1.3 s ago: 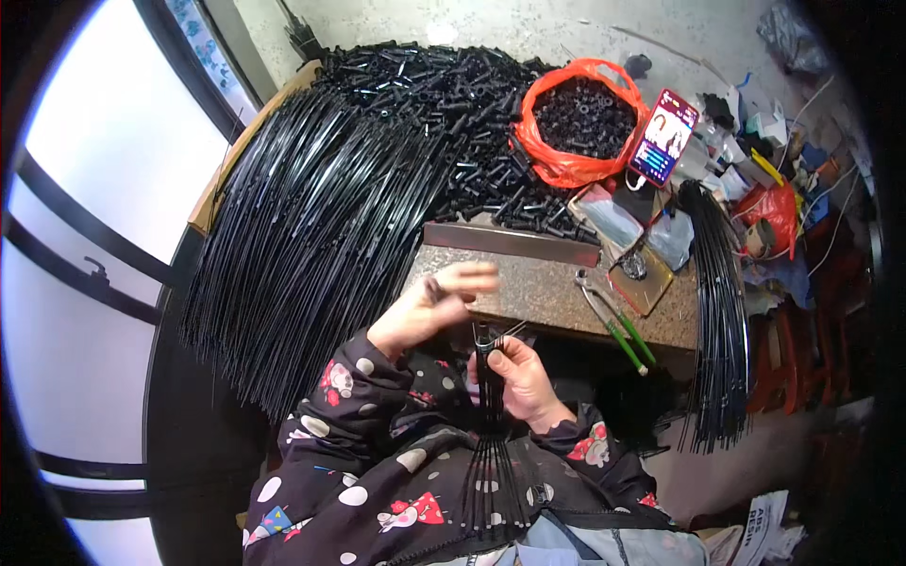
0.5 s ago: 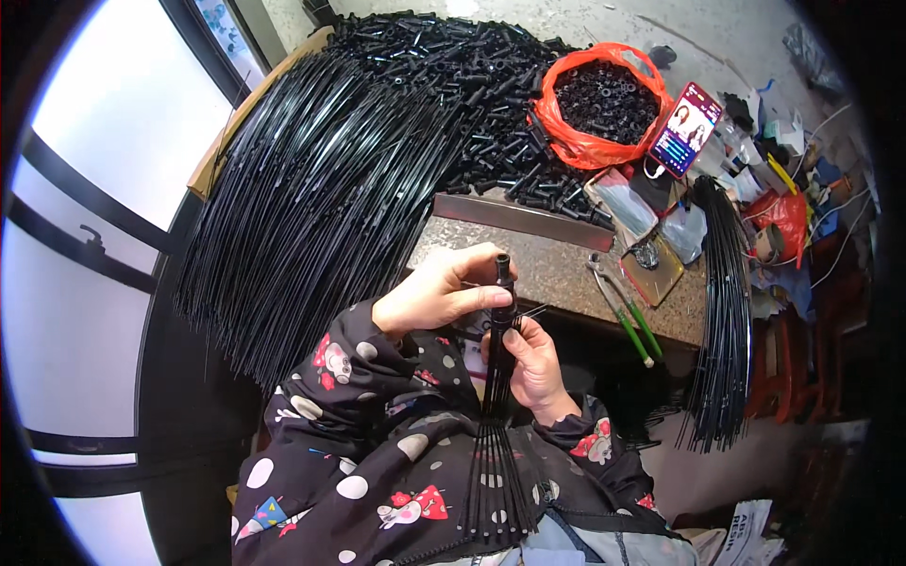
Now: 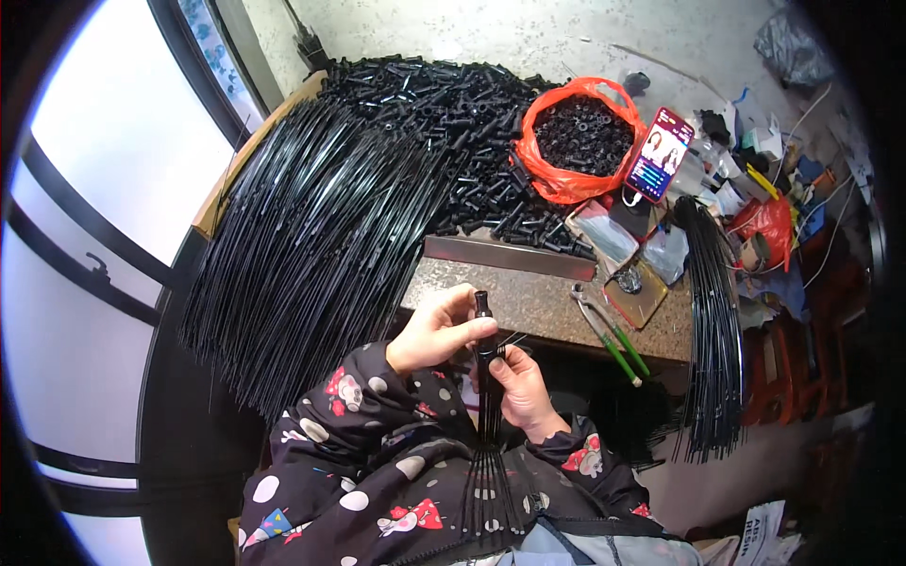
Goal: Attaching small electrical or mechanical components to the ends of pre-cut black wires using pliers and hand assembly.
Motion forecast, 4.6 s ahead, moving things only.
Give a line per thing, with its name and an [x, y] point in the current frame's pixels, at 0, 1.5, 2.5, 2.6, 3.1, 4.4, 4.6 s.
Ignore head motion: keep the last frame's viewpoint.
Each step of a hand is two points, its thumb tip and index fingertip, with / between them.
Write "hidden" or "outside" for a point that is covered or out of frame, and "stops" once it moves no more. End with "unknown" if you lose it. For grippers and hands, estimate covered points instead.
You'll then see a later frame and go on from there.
bundle of thin black rods: [488, 439] [488, 433] [499, 414] [500, 414] [505, 430] [487, 393] [484, 389]
black plastic tube sleeve: [484, 320] [509, 364] [509, 346] [509, 347] [484, 378] [495, 321] [497, 317]
left hand: [491, 325]/[487, 316] [487, 381]/[495, 365] [507, 381]/[495, 370] [508, 380]/[495, 364] [480, 395]/[495, 378] [506, 370]/[506, 345] [505, 366]/[506, 349]
right hand: [492, 360]/[488, 357] [505, 389]/[499, 381] [510, 374]/[510, 373] [507, 374]/[507, 373] [493, 401]/[483, 391] [491, 363]/[508, 351] [495, 358]/[506, 353]

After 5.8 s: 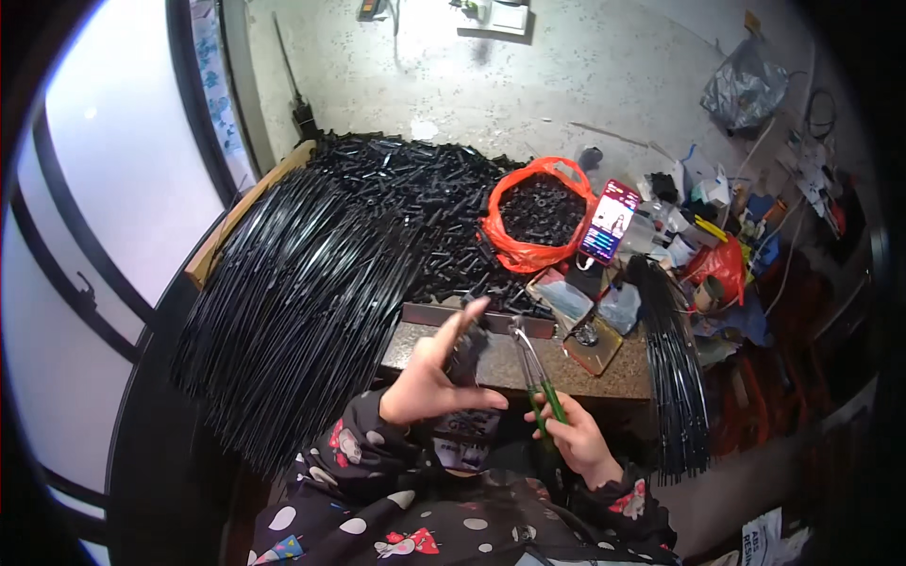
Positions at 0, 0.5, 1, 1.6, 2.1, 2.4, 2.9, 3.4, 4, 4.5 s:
bundle of thin black rods: [462, 371] [429, 359] [431, 352] [427, 356] [424, 354] [430, 360] [420, 376] [411, 363] [435, 402] [432, 388]
black plastic tube sleeve: [471, 340] [436, 330] [448, 331] [445, 326] [439, 326] [448, 328] [425, 352] [411, 329] [418, 318] [442, 317]
green-handled pliers: [539, 381] [533, 399] [548, 381] [518, 430] [503, 418] [503, 427] [500, 421] [523, 391] [536, 388] [510, 422]
left hand: [502, 396]/[484, 297] [488, 406]/[449, 289] [477, 393]/[458, 323] [468, 431]/[467, 334] [482, 405]/[464, 339] [482, 382]/[463, 348] [477, 381]/[459, 345] [438, 377]/[434, 353] [439, 357]/[446, 358] [436, 347]/[445, 331]
right hand: [546, 425]/[544, 417] [558, 439]/[566, 420] [559, 405]/[556, 373] [514, 478]/[504, 475] [501, 460]/[483, 444] [494, 473]/[474, 457] [489, 450]/[490, 439] [537, 444]/[540, 417] [558, 427]/[566, 412] [550, 442]/[540, 457]

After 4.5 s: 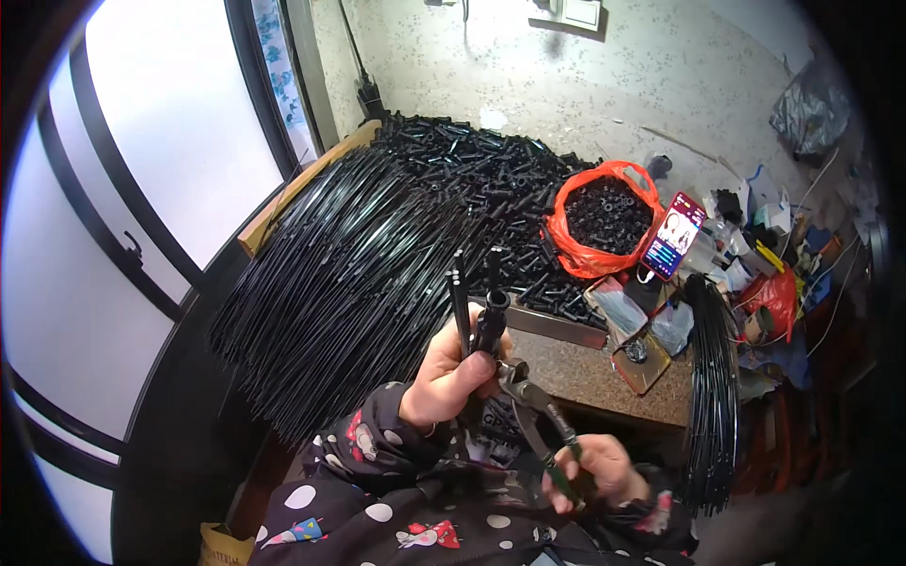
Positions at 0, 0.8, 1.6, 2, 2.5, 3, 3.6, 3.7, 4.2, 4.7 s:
bundle of thin black rods: [473, 389] [477, 360] [494, 357] [511, 360] [504, 364] [509, 366] [543, 391] [553, 390] [542, 398] [449, 355]
black plastic tube sleeve: [493, 318] [487, 333] [515, 334] [511, 341] [509, 362] [515, 366] [557, 383] [571, 381] [565, 387] [451, 323]
green-handled pliers: [544, 429] [564, 401] [542, 432] [532, 429] [623, 347] [610, 350] [655, 334] [660, 351] [656, 368] [564, 410]
left hand: [483, 349]/[494, 333] [530, 403]/[510, 340] [544, 399]/[530, 348] [562, 377]/[539, 356] [554, 401]/[545, 345] [554, 397]/[548, 357] [579, 419]/[581, 362] [592, 420]/[588, 357] [585, 427]/[569, 354] [499, 391]/[493, 305]
right hand: [579, 456]/[566, 470] [589, 416]/[599, 388] [541, 463]/[523, 422] [511, 473]/[508, 470] [632, 366]/[636, 353] [633, 358]/[630, 352] [592, 368]/[604, 366] [578, 395]/[596, 385] [560, 412]/[579, 398] [558, 451]/[549, 450]

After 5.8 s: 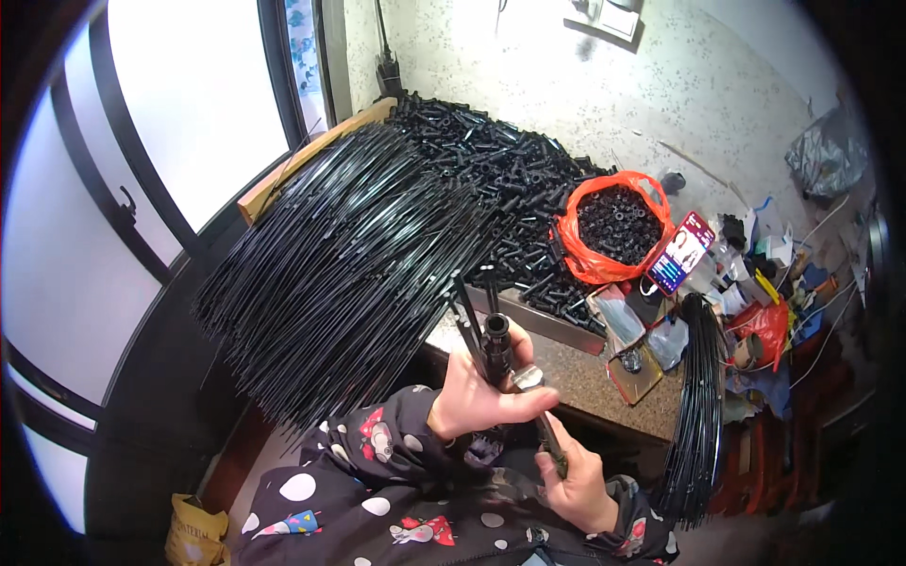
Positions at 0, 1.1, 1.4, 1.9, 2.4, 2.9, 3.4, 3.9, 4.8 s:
bundle of thin black rods: [487, 368] [527, 387] [612, 444] [574, 438] [575, 402] [589, 385] [573, 373] [530, 426] [572, 427]
green-handled pliers: [545, 427] [605, 389] stops
small black plastic cap: hidden hidden hidden hidden hidden hidden [599, 326] [565, 380] [605, 377]
left hand: [553, 396]/[527, 361] [352, 302]/[376, 327] [481, 413]/[498, 429] [590, 413]/[607, 381] [588, 385]/[587, 373] [585, 256]/[585, 247] [589, 319]/[603, 313] [554, 378]/[572, 365] [589, 391]/[587, 377]
right hand: [539, 458]/[545, 413] [650, 424]/[644, 381] [754, 456]/[732, 434] [599, 406]/[602, 395] [609, 392]/[601, 378] [641, 355]/[635, 349] [613, 360]/[603, 352] [575, 400]/[578, 386] [601, 387]/[603, 365]

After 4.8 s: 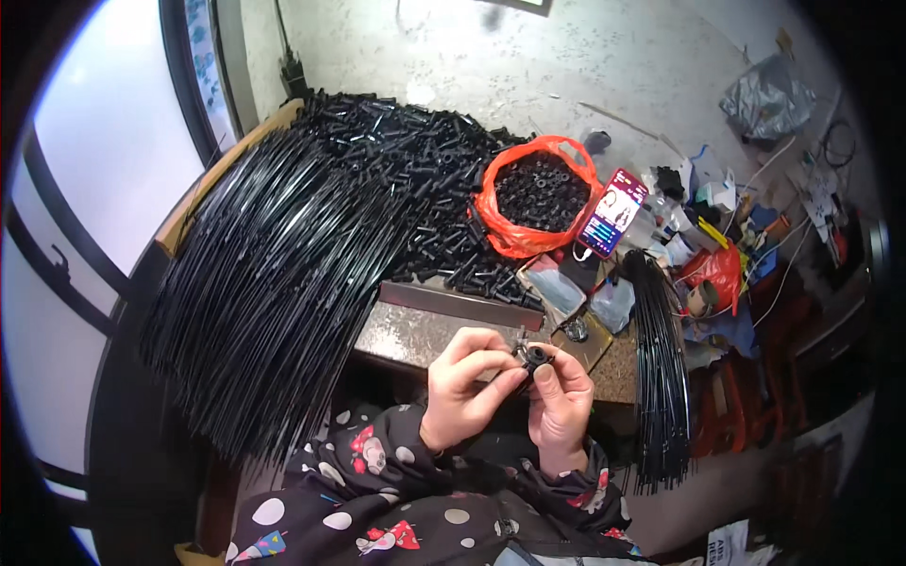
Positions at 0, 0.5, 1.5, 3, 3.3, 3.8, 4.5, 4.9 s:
bundle of thin black rods: [510, 417] [508, 432] [470, 437] [423, 408] [416, 418] [406, 431] [440, 428] [444, 430]
green-handled pliers: [535, 354] [535, 354] [535, 354] [478, 434] [503, 395] [485, 422] [488, 429] [482, 421]
small black plastic cap: [535, 359] [514, 383] [472, 370] [430, 371] [417, 349] [408, 354] [436, 357] [444, 362]
left hand: [520, 376]/[514, 363] [520, 405]/[512, 368] [476, 372]/[488, 370] [431, 343]/[471, 335] [454, 353]/[465, 340] [458, 411]/[450, 343] [488, 390]/[476, 346] [489, 366]/[479, 349]
right hand: [533, 370]/[531, 346] [527, 393]/[522, 377] [490, 398]/[495, 365] [500, 475]/[475, 469] [533, 430]/[522, 398] [510, 459]/[504, 449] [496, 462]/[472, 420] [467, 468]/[465, 467]

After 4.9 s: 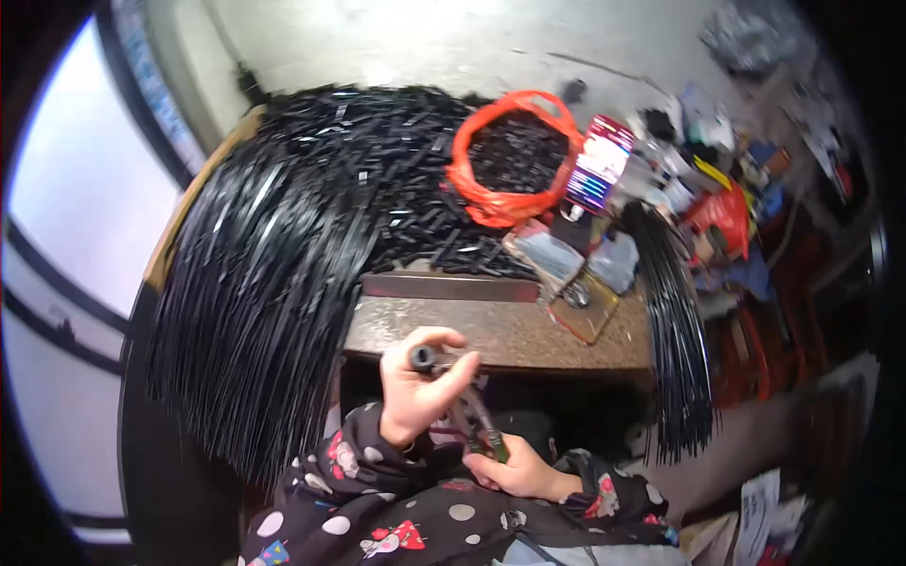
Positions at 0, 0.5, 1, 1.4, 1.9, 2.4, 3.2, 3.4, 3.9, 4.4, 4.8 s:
bundle of thin black rods: [432, 432] [435, 418] [437, 426] [428, 450] [436, 438] [438, 430] [476, 460] [466, 466] [436, 449] [404, 430] [416, 435]
green-handled pliers: [474, 416] [560, 303] [586, 279] [632, 256] [558, 299] [545, 299] [603, 332] [590, 334] [607, 418] [480, 412] [502, 411]
small black plastic cap: [423, 359] [425, 358] [435, 358] [428, 382] [436, 373] [438, 367] [483, 387] [466, 394] [473, 391] [387, 356] [405, 364]
left hand: [473, 358]/[459, 340] [479, 371]/[457, 305] [485, 373]/[476, 321] [475, 397]/[474, 352] [479, 388]/[477, 345] [481, 382]/[479, 343] [529, 403]/[513, 335] [518, 409]/[499, 340] [516, 430]/[517, 347] [449, 392]/[437, 329] [450, 372]/[438, 352]
right hand: [468, 462]/[468, 461] [586, 312]/[585, 297] [586, 294]/[595, 286] [596, 285]/[605, 279] [578, 311]/[581, 298] [578, 305]/[576, 298] [509, 393]/[530, 369] [492, 399]/[515, 374] [480, 412]/[516, 389] [490, 456]/[467, 421] [516, 458]/[494, 425]

